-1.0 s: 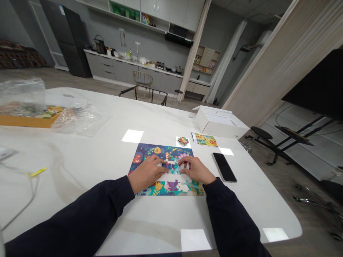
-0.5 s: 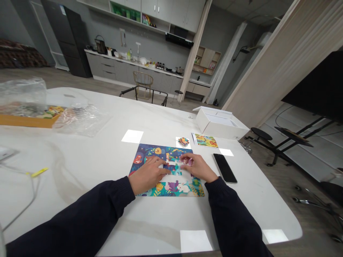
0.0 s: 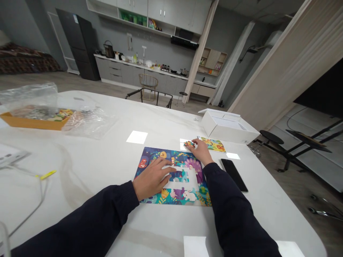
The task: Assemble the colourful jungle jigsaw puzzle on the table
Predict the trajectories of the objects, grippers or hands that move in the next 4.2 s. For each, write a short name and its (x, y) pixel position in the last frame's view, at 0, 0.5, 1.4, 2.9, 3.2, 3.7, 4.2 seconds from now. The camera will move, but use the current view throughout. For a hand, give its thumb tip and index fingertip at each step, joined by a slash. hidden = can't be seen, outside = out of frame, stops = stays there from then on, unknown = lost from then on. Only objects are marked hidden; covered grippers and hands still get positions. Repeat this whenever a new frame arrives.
orange and multicoloured puzzle piece: (189, 145) (189, 144) (164, 170) (163, 171) (165, 175) (164, 178) (164, 180)
left hand: (169, 175)/(178, 171) (163, 164)/(167, 162) (152, 159)/(156, 159) (159, 175)/(161, 168) (162, 180)/(167, 177) (159, 182)/(164, 173) (158, 186)/(161, 181)
right hand: (189, 146)/(192, 142) (186, 146)/(189, 142) (163, 174)/(163, 168) (175, 182)/(174, 169) stops

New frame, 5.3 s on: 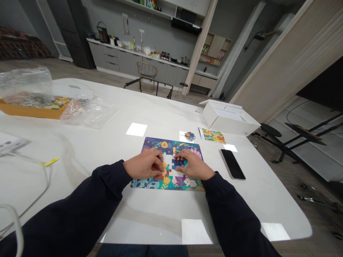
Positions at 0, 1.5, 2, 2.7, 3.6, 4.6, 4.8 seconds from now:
teal and white puzzle piece: hidden (189, 136) (189, 136) (190, 136) (192, 134) (193, 169) (191, 170)
left hand: (161, 172)/(163, 174) (160, 162)/(163, 161) (161, 162)/(163, 165) (162, 156)/(165, 157) (164, 159)/(166, 160) (179, 175)/(186, 167) (173, 170)/(185, 166)
right hand: (176, 169)/(174, 159) (168, 163)/(165, 159) (193, 149)/(193, 150) (192, 139)/(193, 132) (190, 139)/(193, 132) (191, 178)/(192, 166) (189, 178)/(191, 166)

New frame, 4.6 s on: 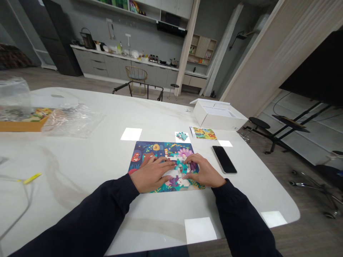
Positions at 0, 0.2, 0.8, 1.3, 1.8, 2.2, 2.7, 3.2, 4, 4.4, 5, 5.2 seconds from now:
teal and white puzzle piece: (184, 168) (182, 170) (168, 173) (165, 173) (166, 173) (167, 173) (169, 172) (168, 172) (154, 154) (156, 156) (160, 166) (160, 167)
left hand: (171, 177)/(178, 167) (165, 172)/(177, 166) (157, 168)/(169, 165) (157, 165)/(163, 168) (164, 179)/(165, 176) (164, 180)/(166, 176) (164, 179)/(166, 177) (164, 179)/(167, 177) (152, 158)/(154, 153) (153, 161)/(155, 156) (155, 169)/(158, 167) (155, 169)/(158, 167)
right hand: (183, 178)/(184, 165) (182, 178)/(183, 166) (168, 185)/(171, 171) (166, 183)/(167, 172) (174, 175)/(168, 167) (176, 173)/(169, 166) (175, 169)/(172, 164) (174, 168)/(171, 165) (174, 165)/(171, 162) (171, 165)/(167, 163) stops

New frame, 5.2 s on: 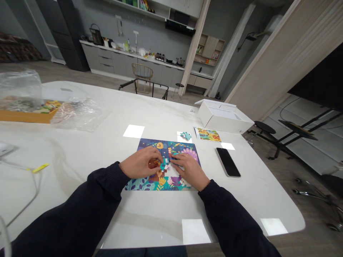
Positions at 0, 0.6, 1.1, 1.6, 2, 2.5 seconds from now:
teal and white puzzle piece: (165, 165) (171, 168) stops
left hand: (158, 167)/(162, 165) (163, 172)/(167, 169) (167, 174)/(170, 173) stops
right hand: (173, 165)/(168, 162) (178, 167)/(173, 157) (181, 165)/(177, 161) (180, 164)/(176, 160) (179, 165)/(176, 161) (174, 173)/(172, 169)

